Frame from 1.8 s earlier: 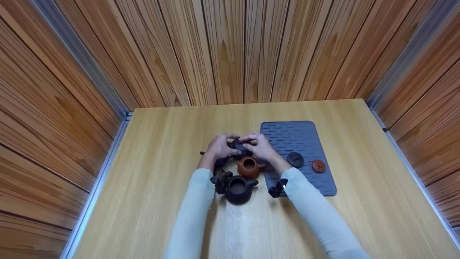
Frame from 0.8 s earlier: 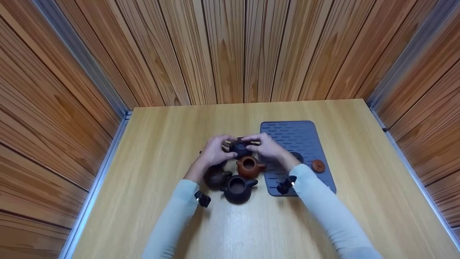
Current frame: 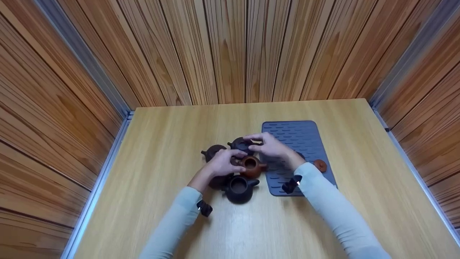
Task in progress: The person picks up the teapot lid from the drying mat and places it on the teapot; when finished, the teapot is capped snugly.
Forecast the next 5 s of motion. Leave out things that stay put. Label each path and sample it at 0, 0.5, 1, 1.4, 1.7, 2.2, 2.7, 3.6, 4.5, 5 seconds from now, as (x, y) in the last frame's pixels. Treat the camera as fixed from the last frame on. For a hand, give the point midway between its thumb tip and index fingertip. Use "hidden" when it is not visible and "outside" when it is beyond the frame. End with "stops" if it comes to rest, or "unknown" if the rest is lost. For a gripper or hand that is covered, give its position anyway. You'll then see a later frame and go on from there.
red-brown clay teapot lid: (320, 166) (320, 166) (320, 166) (320, 166) (320, 166) (320, 166) (320, 166) (320, 167) (311, 160) (294, 157)
right hand: (249, 143) (254, 144) (265, 147) (275, 151) (287, 153) (307, 154) (318, 162) (321, 165) (312, 159) (296, 155)

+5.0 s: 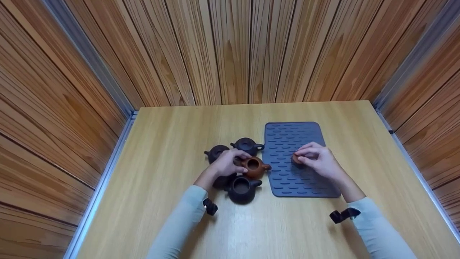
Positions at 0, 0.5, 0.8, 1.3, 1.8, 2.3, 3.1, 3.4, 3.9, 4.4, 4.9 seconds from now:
red-brown clay teapot lid: (298, 158) (280, 157) (270, 158) (259, 158) (254, 163) stops
left hand: (253, 165) (252, 165) (253, 165) (253, 165) (252, 165) (252, 165) (252, 165) (249, 161) (247, 166) (243, 180) (244, 186)
right hand: (299, 156) (280, 156) (271, 157) (261, 158) (256, 162) stops

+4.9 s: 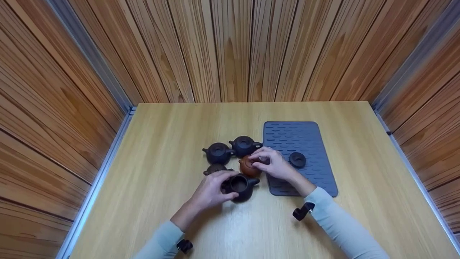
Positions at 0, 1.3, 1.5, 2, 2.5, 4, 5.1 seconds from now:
dark clay teapot lid: (297, 160) (297, 160) (297, 160) (297, 160) (297, 160) (290, 160) (265, 166)
right hand: (253, 162) (287, 153) (295, 153) (300, 158) (300, 158) (293, 159) (267, 166)

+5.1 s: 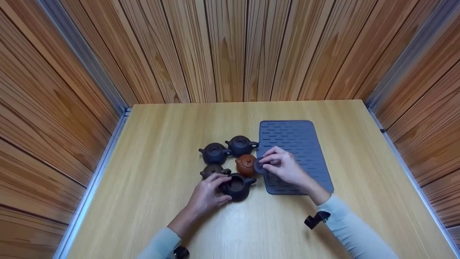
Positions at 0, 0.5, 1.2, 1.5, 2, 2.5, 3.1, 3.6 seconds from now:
dark clay teapot lid: (261, 165) (246, 171) (237, 179) (237, 180) (237, 180) (236, 182) stops
right hand: (264, 165) (249, 170) (239, 178) stops

